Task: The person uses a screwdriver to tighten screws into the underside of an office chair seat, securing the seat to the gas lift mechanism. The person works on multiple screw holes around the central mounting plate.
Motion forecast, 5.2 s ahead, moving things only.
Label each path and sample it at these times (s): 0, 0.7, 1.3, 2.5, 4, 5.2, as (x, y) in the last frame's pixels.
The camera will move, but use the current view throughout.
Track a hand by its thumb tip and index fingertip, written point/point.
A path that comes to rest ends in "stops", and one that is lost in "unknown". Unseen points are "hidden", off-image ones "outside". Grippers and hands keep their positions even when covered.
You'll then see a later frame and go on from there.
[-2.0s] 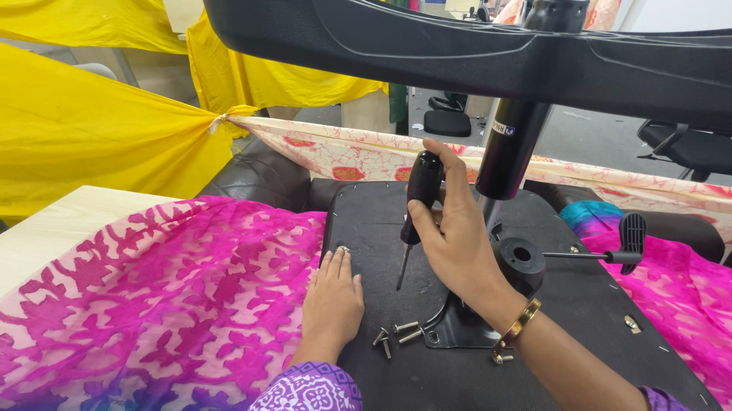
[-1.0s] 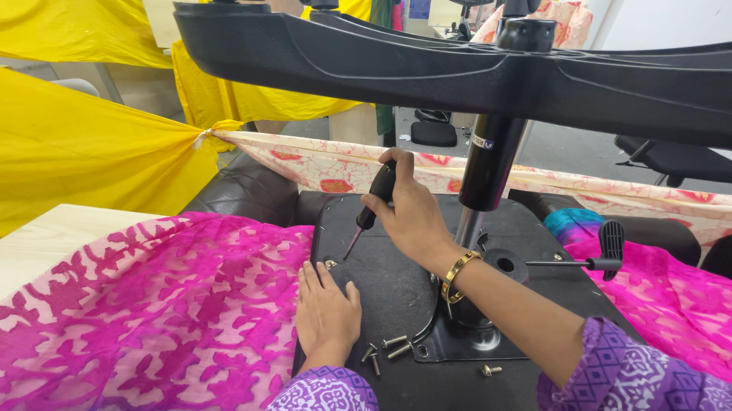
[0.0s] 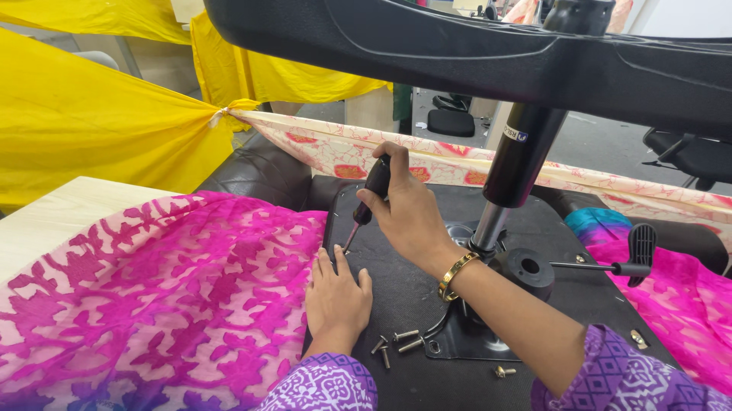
right hand: (362, 193)/(383, 154) (375, 192)/(401, 157) (368, 197)/(393, 161) (360, 165)/(364, 132) (361, 168)/(357, 163) (369, 170)/(362, 154)

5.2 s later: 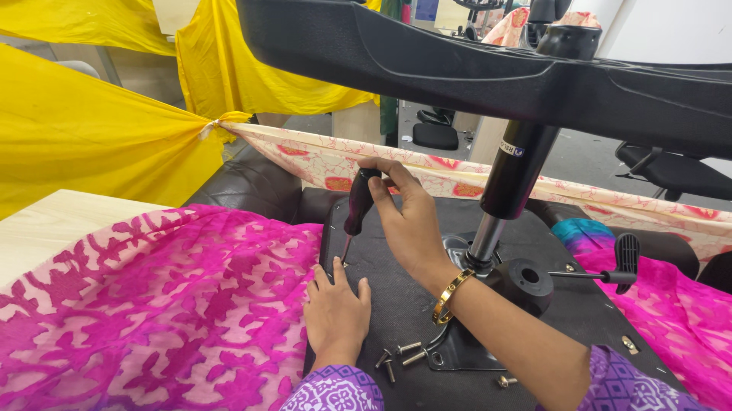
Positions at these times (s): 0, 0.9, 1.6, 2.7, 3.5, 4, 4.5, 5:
right hand: (369, 181)/(362, 165) (364, 187)/(400, 190) (361, 189)/(360, 180) (373, 187)/(362, 173) (364, 191)/(381, 189) (366, 189)/(360, 170) (377, 180)/(361, 180) (379, 193)/(385, 169)

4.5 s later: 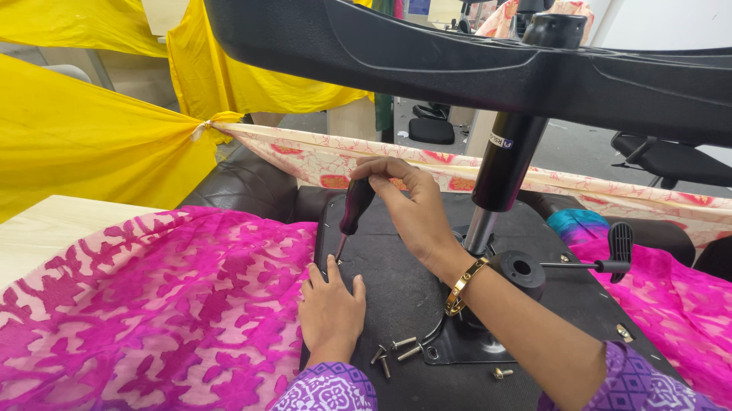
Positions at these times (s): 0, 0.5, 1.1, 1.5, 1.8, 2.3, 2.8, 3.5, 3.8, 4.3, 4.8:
right hand: (368, 176)/(352, 176) (371, 189)/(377, 164) (360, 191)/(366, 174) (358, 192)/(365, 184) (359, 187)/(377, 181) (362, 189)/(353, 172) (364, 183)/(357, 159) (371, 189)/(366, 175) (356, 205)/(363, 198) (367, 210)/(365, 203) (374, 197)/(381, 175)

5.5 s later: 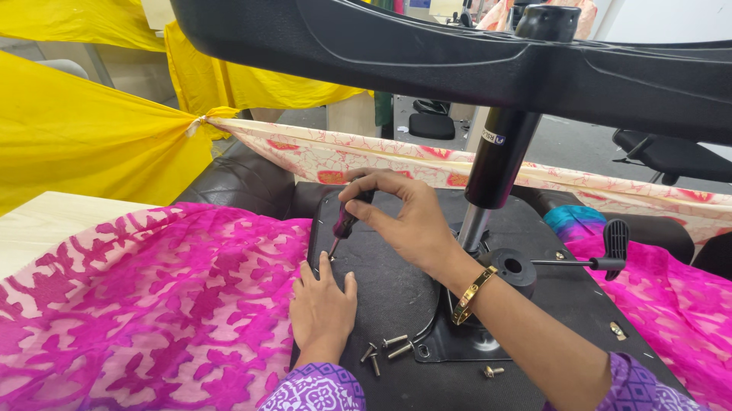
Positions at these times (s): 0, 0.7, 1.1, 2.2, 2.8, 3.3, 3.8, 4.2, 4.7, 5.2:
black-handled screwdriver: (345, 221) (378, 317) (376, 308) (374, 302) stops
left hand: (350, 275)/(319, 254) (343, 273)/(334, 245) (324, 260)/(333, 255) (318, 256)/(329, 241) (331, 259)/(318, 250) (327, 249)/(309, 243) (325, 256)/(332, 253) (331, 261)/(320, 257) (336, 261)/(339, 256) (336, 253)/(323, 250)
right hand: (350, 213)/(344, 198) (395, 376)/(399, 354) (388, 373)/(385, 337) stops

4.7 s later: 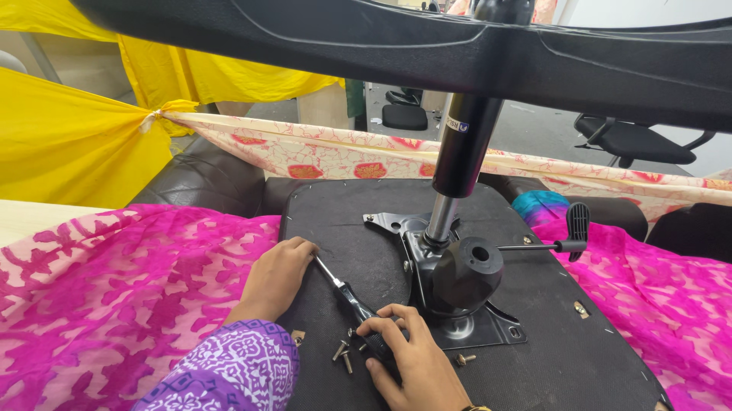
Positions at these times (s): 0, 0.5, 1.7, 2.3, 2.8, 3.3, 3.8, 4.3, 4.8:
left hand: (308, 258)/(313, 253) (309, 250)/(296, 248) (304, 246)/(288, 225) (308, 255)/(305, 244) (311, 248)/(294, 247) (302, 245)/(280, 250) (306, 247)/(283, 244) (313, 252)/(314, 246) (288, 245)/(277, 247)

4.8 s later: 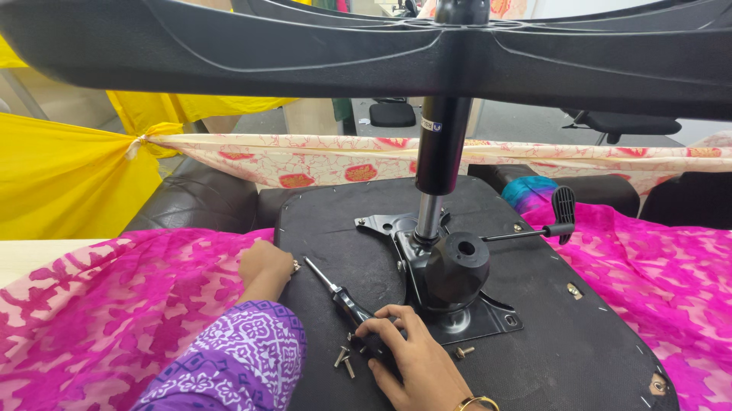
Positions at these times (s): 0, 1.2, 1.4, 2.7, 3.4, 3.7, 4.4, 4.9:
left hand: (284, 255)/(273, 259) (287, 260)/(277, 254) (301, 256)/(306, 253) (300, 253)/(294, 247) (300, 261)/(300, 257) (303, 255)/(279, 256) (299, 256)/(289, 264) (299, 260)/(308, 254)

